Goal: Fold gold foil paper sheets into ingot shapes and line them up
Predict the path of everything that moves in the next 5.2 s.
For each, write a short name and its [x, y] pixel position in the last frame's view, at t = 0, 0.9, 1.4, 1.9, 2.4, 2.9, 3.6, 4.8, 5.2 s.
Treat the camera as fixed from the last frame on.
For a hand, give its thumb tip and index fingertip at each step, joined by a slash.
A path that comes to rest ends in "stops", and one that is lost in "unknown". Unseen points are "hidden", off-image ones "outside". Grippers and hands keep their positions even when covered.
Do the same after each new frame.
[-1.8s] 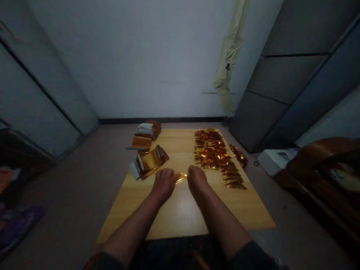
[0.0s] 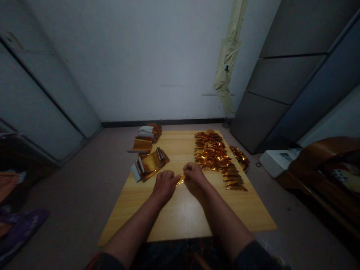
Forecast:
folded gold foil ingot: [181, 180] [173, 184] [173, 184] [174, 183] [175, 181] [173, 175] [176, 174] [177, 174] [179, 176]
left hand: [175, 182]/[181, 177] [170, 189]/[173, 188] [170, 190]/[173, 190] [173, 186]/[174, 183] [172, 183]/[173, 183] [172, 174]/[169, 168] [174, 177]/[170, 166] [178, 180]/[171, 165] [177, 180]/[169, 164]
right hand: [185, 174]/[184, 171] [175, 183]/[177, 179] [176, 180]/[176, 177] [178, 176]/[176, 177] [179, 181]/[180, 182] [178, 176]/[178, 180] [182, 175]/[180, 179] stops

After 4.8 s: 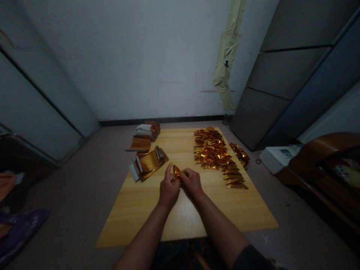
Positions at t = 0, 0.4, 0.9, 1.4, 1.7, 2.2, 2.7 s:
folded gold foil ingot: [177, 173] [178, 175] [174, 174] [176, 173] [177, 173] [180, 170] [206, 154]
right hand: [182, 174]/[180, 177] [182, 173]/[180, 176] [181, 175]/[182, 172] [181, 178]/[184, 173] [182, 176]/[184, 174] [183, 175]/[184, 174] [209, 157]/[208, 157]

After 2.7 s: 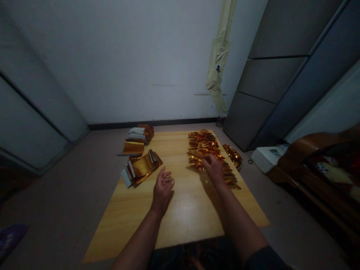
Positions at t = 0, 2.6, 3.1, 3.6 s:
left hand: [173, 180]/[165, 168] [153, 162]/[154, 163] [154, 159]/[152, 158] [152, 160]/[154, 159]
right hand: [202, 160]/[202, 159] [185, 179]/[184, 182] stops

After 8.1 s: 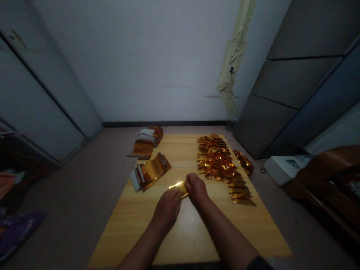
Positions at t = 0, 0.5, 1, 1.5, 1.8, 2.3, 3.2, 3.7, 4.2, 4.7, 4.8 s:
left hand: [179, 200]/[185, 191] [178, 200]/[184, 192] [179, 202]/[184, 193] [179, 202]/[184, 193] [179, 202]/[184, 193] [178, 204]/[182, 202] [172, 203]/[172, 207] [172, 200]/[175, 200] [171, 194]/[173, 190] [169, 189]/[172, 180] [169, 188]/[171, 179]
right hand: [188, 182]/[186, 181] [187, 182]/[186, 181] [188, 186]/[187, 185] [191, 193]/[188, 193] [197, 190]/[193, 190] [197, 190]/[192, 190] [196, 191]/[191, 191] [195, 197]/[187, 189] [185, 188]/[183, 192] [185, 185]/[186, 188] [185, 185]/[186, 188]

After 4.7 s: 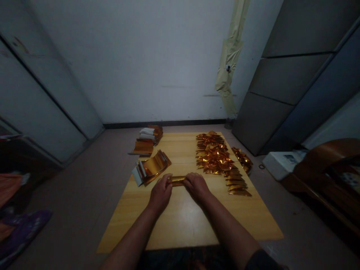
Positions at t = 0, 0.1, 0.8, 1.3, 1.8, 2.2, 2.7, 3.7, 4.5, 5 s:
right hand: [185, 180]/[186, 183] [185, 180]/[186, 183] [186, 177]/[187, 179] [186, 177]/[187, 179] [187, 177]/[188, 178] [187, 177]/[187, 178] [185, 180]/[186, 179] [195, 182]/[189, 179] [183, 182]/[179, 182] [184, 182]/[183, 181]

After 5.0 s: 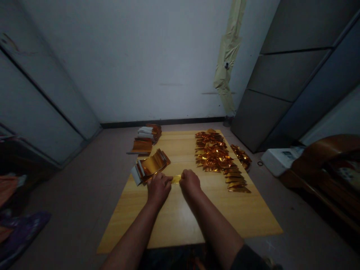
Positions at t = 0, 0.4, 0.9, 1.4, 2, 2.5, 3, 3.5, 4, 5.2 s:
left hand: [168, 182]/[172, 178] [171, 181]/[173, 177] [172, 181]/[173, 175] [172, 181]/[173, 174] [172, 182]/[173, 181] [172, 186]/[176, 184] [174, 185]/[176, 187] [172, 181]/[172, 186] [170, 181]/[170, 184] [169, 182]/[168, 181]
right hand: [184, 181]/[182, 179] [192, 181]/[185, 177] [190, 182]/[184, 176] [189, 181]/[184, 174] [188, 181]/[185, 179] [190, 181]/[186, 182] [188, 181]/[188, 185] [187, 177]/[187, 178] [186, 177]/[187, 177] [186, 177]/[187, 175]

